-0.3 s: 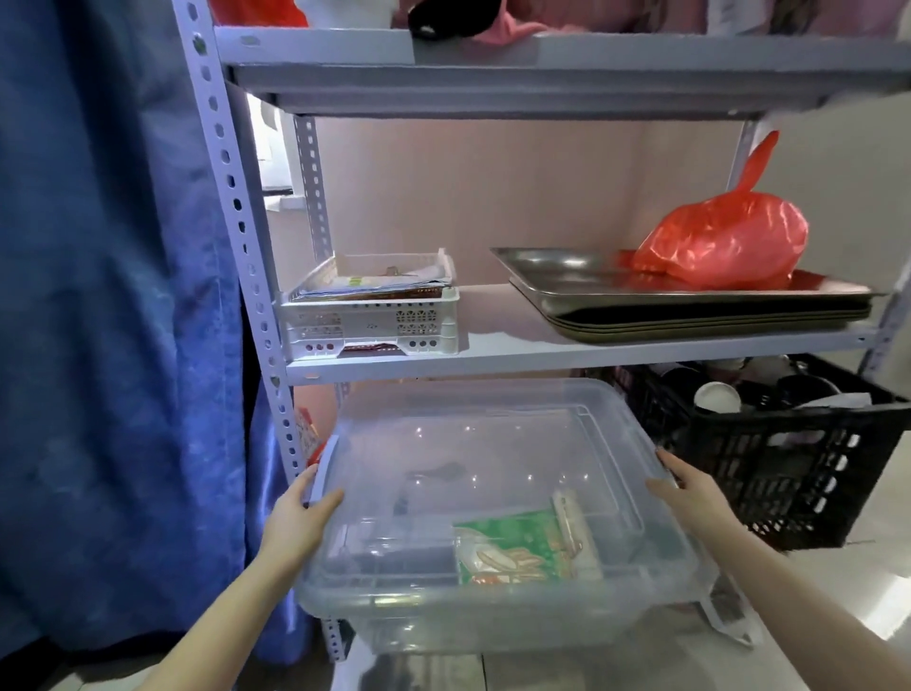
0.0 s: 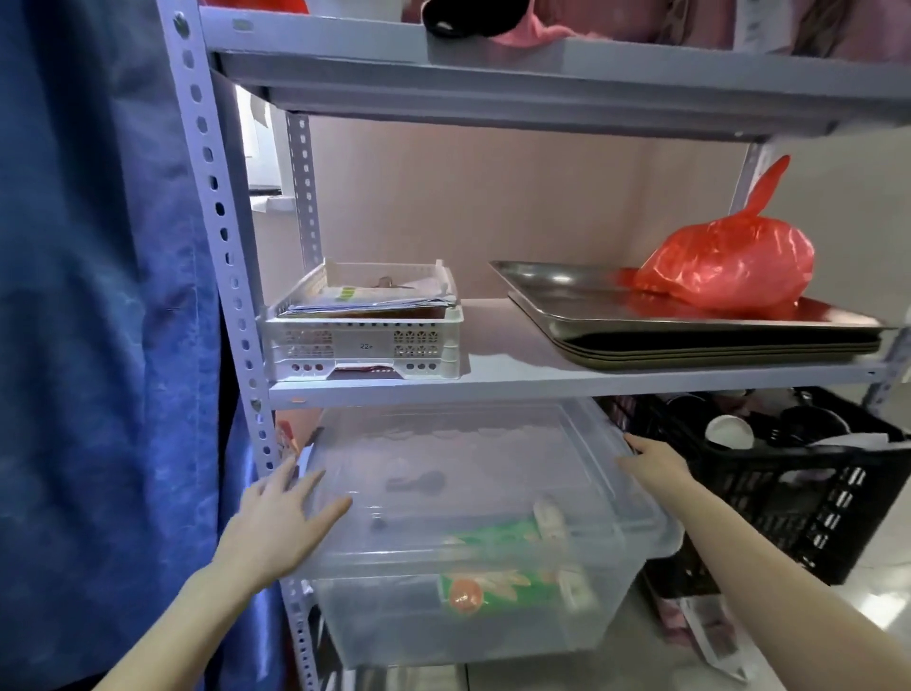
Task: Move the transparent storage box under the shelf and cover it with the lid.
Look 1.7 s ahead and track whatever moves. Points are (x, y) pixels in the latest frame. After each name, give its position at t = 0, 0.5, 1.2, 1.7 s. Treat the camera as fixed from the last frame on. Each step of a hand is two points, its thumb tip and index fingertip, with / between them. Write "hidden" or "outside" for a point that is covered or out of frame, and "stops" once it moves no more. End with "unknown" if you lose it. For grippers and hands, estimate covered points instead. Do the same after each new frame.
transparent lidded storage box: (477, 524) (476, 510) (469, 471) (466, 463)
left hand: (346, 497)/(324, 462) (438, 532)/(408, 510) (386, 499)/(400, 463) (411, 491)/(417, 447)
right hand: (621, 458)/(625, 435) (612, 448)/(613, 435) (547, 483)/(535, 457) (529, 466)/(533, 423)

